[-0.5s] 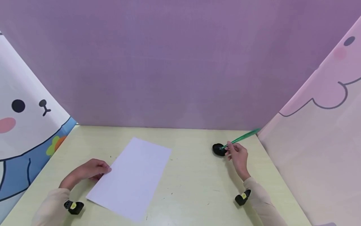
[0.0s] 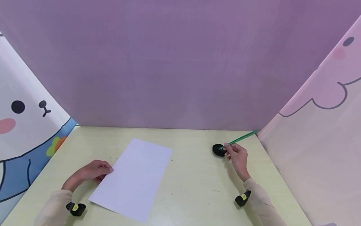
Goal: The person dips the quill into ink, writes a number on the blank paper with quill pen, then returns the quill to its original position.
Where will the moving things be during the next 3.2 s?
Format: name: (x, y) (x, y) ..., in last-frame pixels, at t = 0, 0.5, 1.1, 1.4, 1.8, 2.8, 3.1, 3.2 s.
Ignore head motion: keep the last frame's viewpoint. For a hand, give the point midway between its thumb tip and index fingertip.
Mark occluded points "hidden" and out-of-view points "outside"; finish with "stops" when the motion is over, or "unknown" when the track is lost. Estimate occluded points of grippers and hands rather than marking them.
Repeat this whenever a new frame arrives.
white sheet of paper: (134, 177) (141, 177) (144, 176) (146, 176) (148, 176) (154, 175) stops
green feather quill pen: (237, 140) (235, 139) (234, 141) (233, 141) (231, 141) (227, 140) (223, 140) (221, 139)
left hand: (110, 172) (115, 175) (119, 175) (122, 175) (124, 175) (129, 176) stops
right hand: (225, 146) (223, 147) (222, 148) (221, 149) (218, 149) (215, 148) (210, 148) (209, 148)

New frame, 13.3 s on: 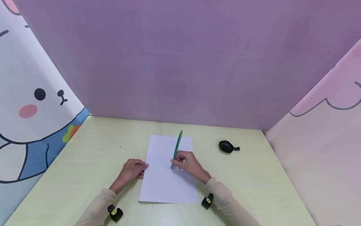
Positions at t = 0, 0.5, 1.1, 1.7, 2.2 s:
green feather quill pen: (177, 149) (177, 150) (179, 148) (181, 146) (182, 145)
right hand: (171, 163) (172, 163) (174, 162) (176, 160) (178, 157)

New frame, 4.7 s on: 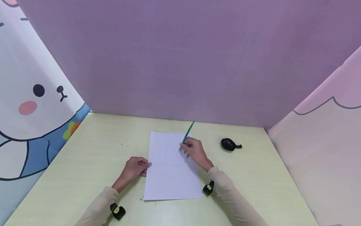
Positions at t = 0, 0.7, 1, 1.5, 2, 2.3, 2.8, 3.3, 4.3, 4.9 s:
green feather quill pen: (186, 136) (184, 135) (182, 135) (180, 135) (177, 135) (174, 137) (172, 139) (173, 139) (176, 137) (182, 141)
right hand: (180, 146) (178, 145) (177, 145) (174, 144) (171, 145) (169, 146) (167, 148) (167, 148) (169, 146) (180, 141)

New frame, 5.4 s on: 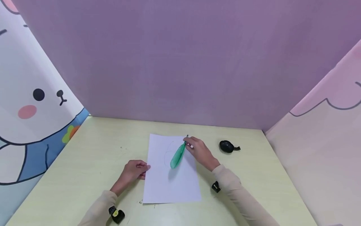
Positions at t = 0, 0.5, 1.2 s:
green feather quill pen: (179, 153) (187, 155) (198, 157)
right hand: (183, 144) (190, 145) (199, 147)

